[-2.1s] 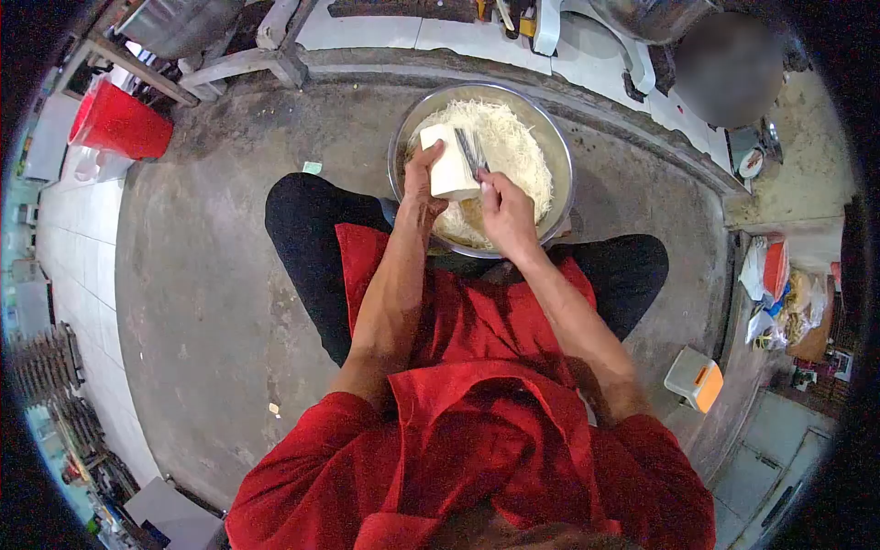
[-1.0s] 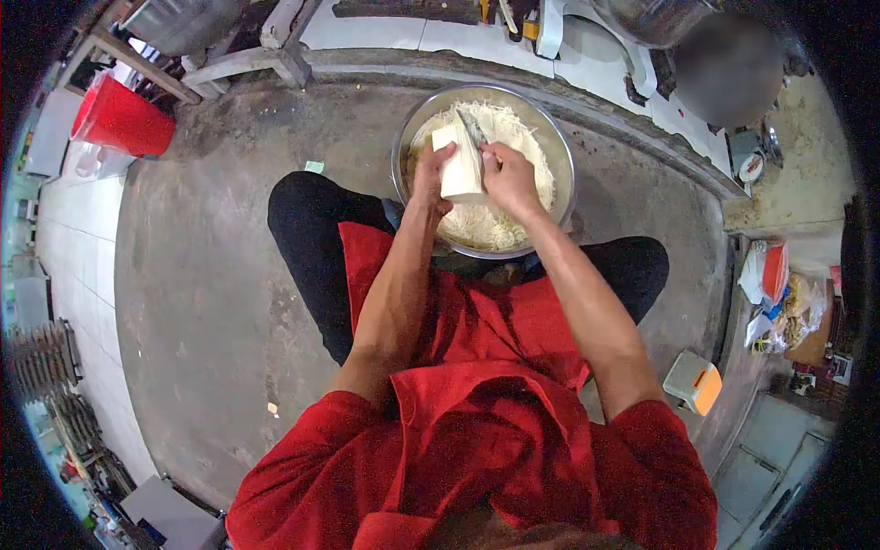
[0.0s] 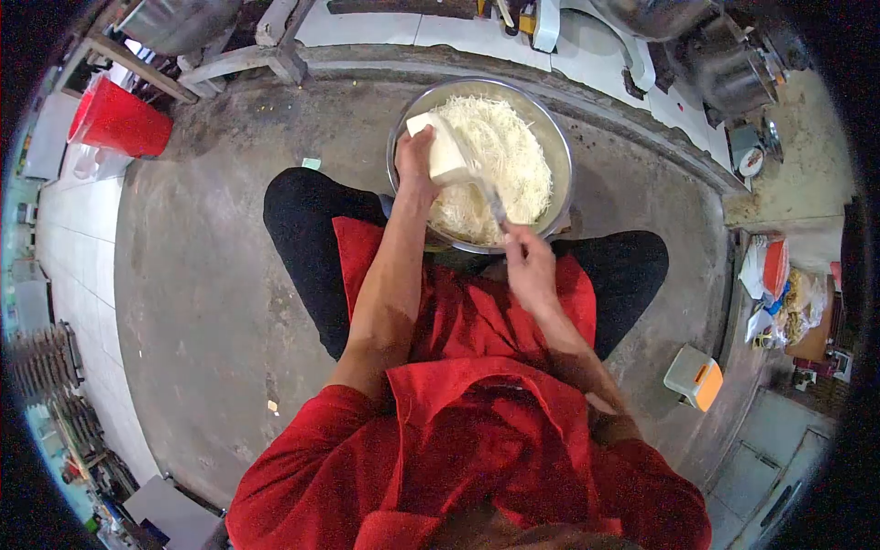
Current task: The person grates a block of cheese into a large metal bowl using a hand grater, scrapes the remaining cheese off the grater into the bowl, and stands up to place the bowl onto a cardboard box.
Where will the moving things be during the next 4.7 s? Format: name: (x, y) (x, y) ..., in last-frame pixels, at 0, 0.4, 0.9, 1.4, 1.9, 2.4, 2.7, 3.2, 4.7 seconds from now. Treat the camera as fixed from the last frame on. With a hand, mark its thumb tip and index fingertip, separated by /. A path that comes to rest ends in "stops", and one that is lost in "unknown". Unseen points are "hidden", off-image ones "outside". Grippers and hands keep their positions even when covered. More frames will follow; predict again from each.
pale cheese block: (443, 150) (463, 160) (449, 159) (441, 152) (461, 153) (445, 153) (446, 151) (463, 159) (446, 150)
knife-like metal hand grater: (494, 203) (472, 121) (464, 151) (481, 186) (481, 114) (472, 158) (489, 187) (475, 116) (510, 194)
left hand: (433, 131)/(441, 124) (457, 134)/(458, 132) (440, 136)/(445, 133) (427, 128)/(432, 132) (446, 132)/(465, 131) (430, 132)/(452, 128) (429, 131)/(449, 128) (448, 137)/(471, 138) (429, 128)/(447, 125)
right hand: (506, 238)/(503, 228) (489, 140)/(485, 135) (477, 184)/(473, 174) (497, 220)/(493, 206) (496, 134)/(490, 131) (487, 192)/(483, 178) (504, 220)/(500, 208) (489, 133)/(486, 133) (518, 225)/(516, 214)

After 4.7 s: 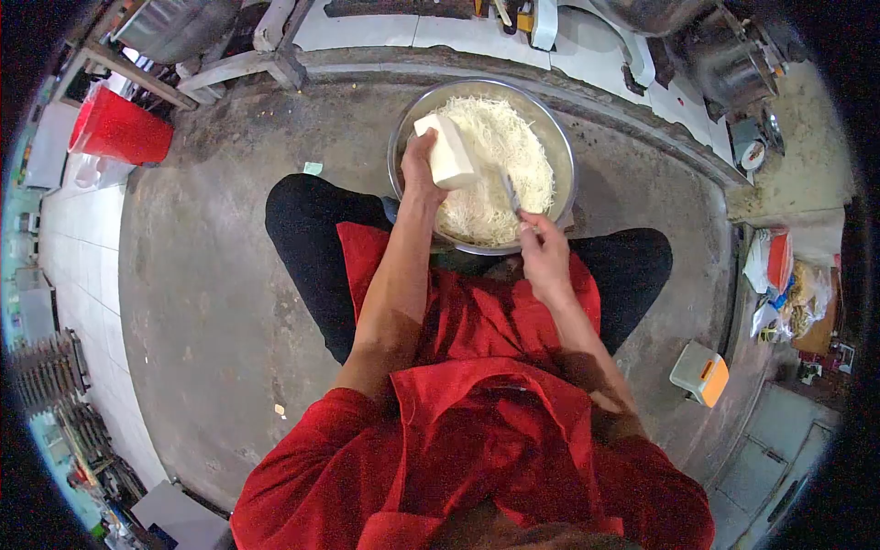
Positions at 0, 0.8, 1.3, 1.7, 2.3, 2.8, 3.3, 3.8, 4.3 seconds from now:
pale cheese block: (447, 153) (454, 161) (449, 158) (462, 156) (460, 156) (450, 152) (465, 158) (457, 159) (442, 149)
knife-like metal hand grater: (513, 195) (473, 153) (485, 192) (504, 137) (483, 146) (506, 177) (475, 118) (484, 168) (503, 188)
left hand: (429, 130)/(448, 127) (445, 135)/(460, 138) (437, 134)/(450, 135) (437, 131)/(461, 130) (451, 140)/(467, 136) (442, 135)/(456, 130) (459, 144)/(472, 143) (452, 142)/(467, 141) (434, 132)/(439, 129)
right hand: (522, 226)/(519, 215) (486, 187)/(484, 177) (502, 231)/(499, 220) (520, 159)/(514, 156) (496, 185)/(495, 178) (517, 215)/(515, 206) (491, 143)/(490, 139) (497, 204)/(495, 195) (518, 222)/(517, 206)

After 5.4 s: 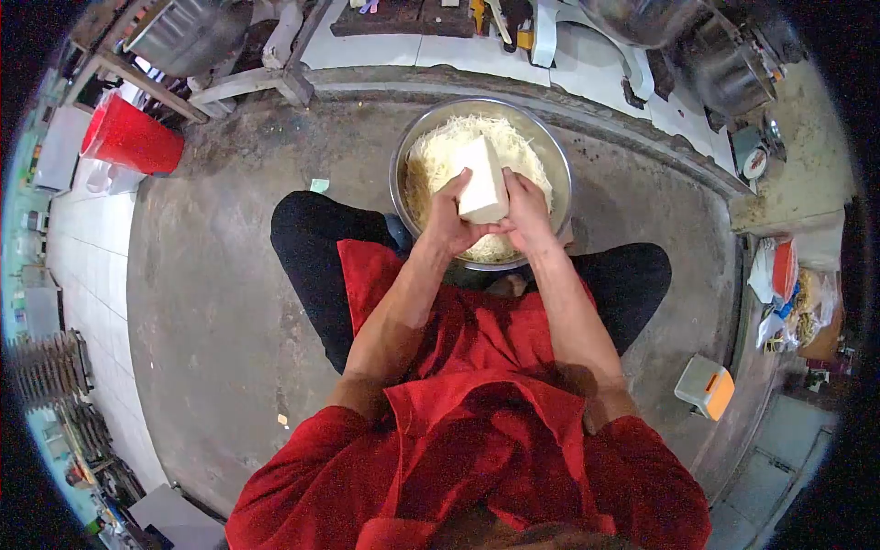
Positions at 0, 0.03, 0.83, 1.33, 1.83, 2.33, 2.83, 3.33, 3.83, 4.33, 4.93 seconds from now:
pale cheese block: (480, 179) (479, 179) (457, 168) (464, 169) (466, 174) (458, 171) (475, 178) (450, 169) (460, 171) stops
knife-like metal hand grater: hidden hidden (476, 162) (500, 183) (475, 139) (485, 200) (480, 137) (467, 176) (508, 179) (473, 145) (504, 191)
left hand: (469, 167)/(491, 170) (467, 167)/(492, 168) (455, 161)/(438, 144) (466, 164)/(442, 147) (468, 169)/(445, 145) (459, 166)/(438, 145) (478, 168)/(455, 146) (451, 163)/(431, 145) (453, 158)/(431, 141) (462, 164)/(441, 141) (460, 162)/(434, 143)
right hand: (509, 170)/(493, 173) (509, 169)/(494, 171) (486, 197)/(487, 185) (511, 215)/(514, 198) (488, 163)/(488, 157) (496, 238)/(495, 224) (495, 156)/(494, 149) (478, 211)/(475, 198) (518, 208)/(516, 198) (487, 171)/(486, 164) (516, 217)/(517, 208)

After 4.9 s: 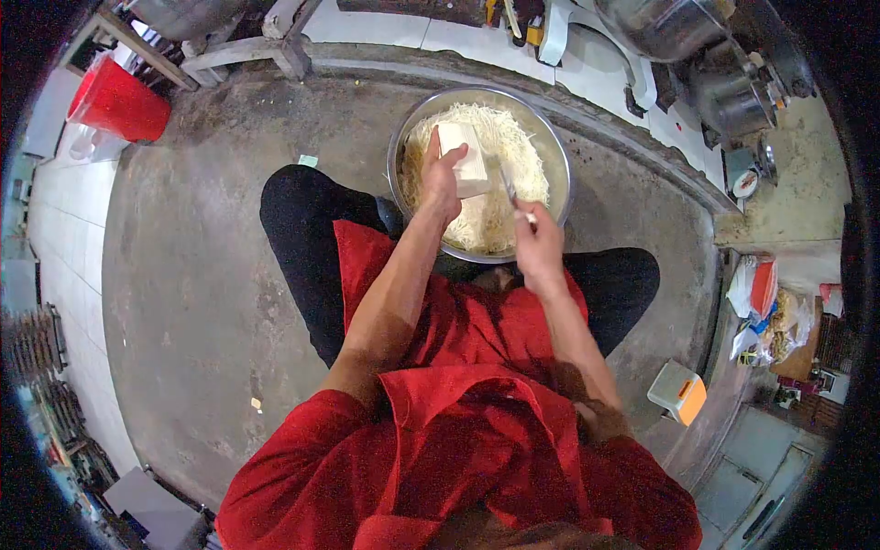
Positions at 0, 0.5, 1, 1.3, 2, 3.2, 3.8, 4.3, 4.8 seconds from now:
knife-like metal hand grater: (507, 184) (481, 133) (489, 186) (495, 203) (476, 147) (486, 128) (493, 197) (478, 123) (488, 171)
left hand: (466, 150)/(438, 128) (471, 155)/(450, 128) (467, 157)/(444, 133) (461, 149)/(437, 129) (465, 153)/(447, 129) (473, 152)/(458, 135) (462, 148)/(449, 131) (469, 147)/(459, 133) (466, 152)/(461, 135)
right hand: (518, 212)/(519, 202) (494, 157)/(493, 155) (496, 222)/(495, 213) (509, 241)/(508, 232) (487, 179)/(484, 167) (501, 154)/(497, 146) (508, 233)/(505, 219) (492, 146)/(489, 141) (498, 210)/(496, 195)

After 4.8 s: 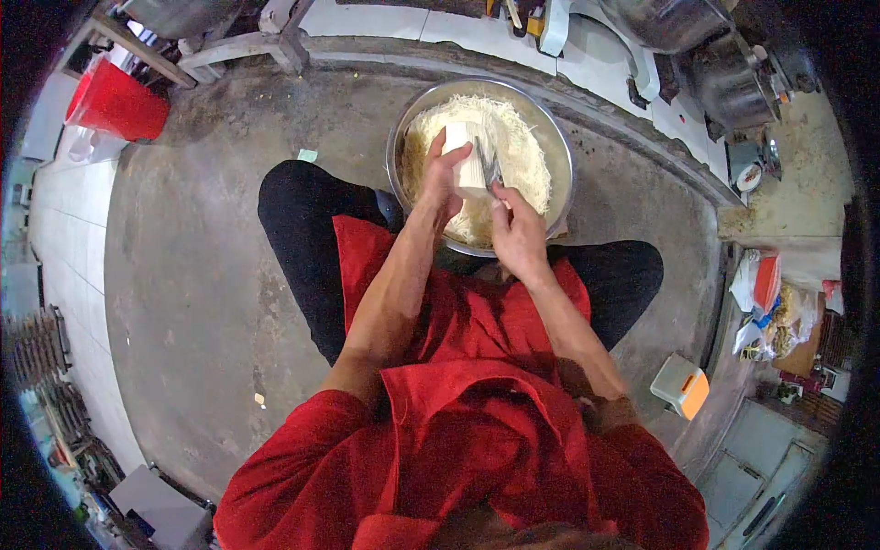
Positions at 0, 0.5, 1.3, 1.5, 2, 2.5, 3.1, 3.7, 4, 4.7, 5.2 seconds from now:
pale cheese block: (465, 158) (451, 148) (462, 152) (446, 146) (471, 155) (446, 150) (472, 154) (458, 155) (447, 145) (454, 152) (444, 143)
knife-like metal hand grater: (488, 164) (508, 195) (478, 129) (475, 166) (486, 117) (471, 160) (483, 125) (481, 157) (478, 197) (465, 128) (471, 192)
left hand: (466, 145)/(460, 128) (444, 131)/(443, 123) (459, 133)/(460, 130) (449, 131)/(449, 124) (471, 137)/(470, 131) (451, 135)/(448, 129) (468, 133)/(462, 127) (461, 136)/(451, 129) (448, 129)/(439, 123) (449, 129)/(440, 125) (437, 126)/(431, 125)
right hand: (499, 204)/(496, 188) (523, 228)/(521, 211) (494, 157)/(490, 147) (490, 203)/(487, 186) (505, 140)/(501, 132) (487, 194)/(483, 182) (504, 142)/(499, 134) (492, 194)/(488, 179) (492, 235)/(487, 218) (480, 156)/(476, 145) (486, 230)/(482, 212)

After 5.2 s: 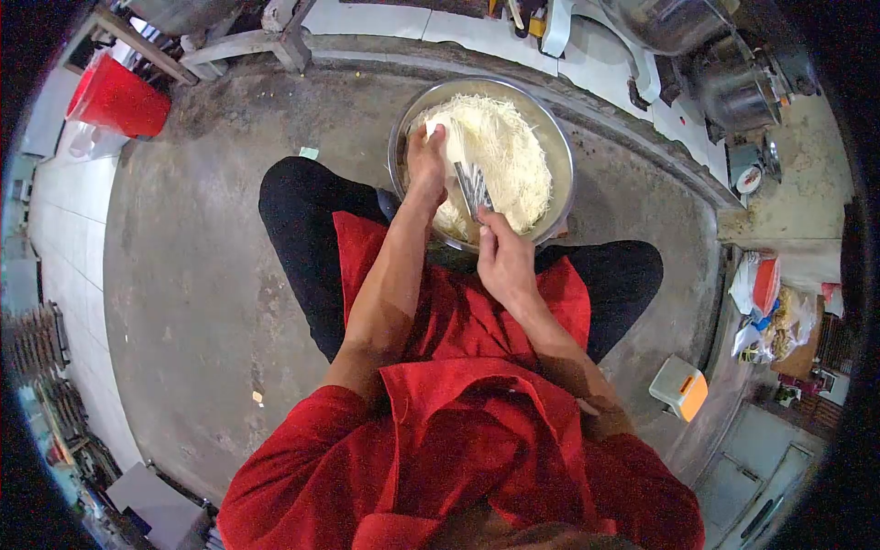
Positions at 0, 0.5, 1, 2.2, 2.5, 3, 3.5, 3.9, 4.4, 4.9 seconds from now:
pale cheese block: (445, 142) (470, 151) (452, 147) (450, 147) (460, 151) (453, 153) (445, 143) (456, 150) (469, 150) (450, 144)
knife-like metal hand grater: (473, 190) (497, 120) (476, 169) (477, 184) (506, 168) (465, 132) (467, 186) (522, 167) (481, 112) (472, 180)
left hand: (439, 125)/(433, 123) (463, 131)/(468, 137) (448, 127)/(456, 135) (449, 131)/(455, 137) (455, 128)/(455, 136) (452, 131)/(454, 137) (441, 127)/(441, 131) (464, 134)/(463, 137) (463, 129)/(476, 137) (447, 130)/(453, 140)
right hand: (487, 228)/(484, 210) (512, 143)/(508, 136) (488, 205)/(484, 192) (490, 223)/(486, 208) (521, 201)/(518, 191) (480, 163)/(475, 154) (479, 224)/(475, 207) (530, 200)/(530, 186) (490, 132)/(490, 125) (486, 221)/(483, 205)

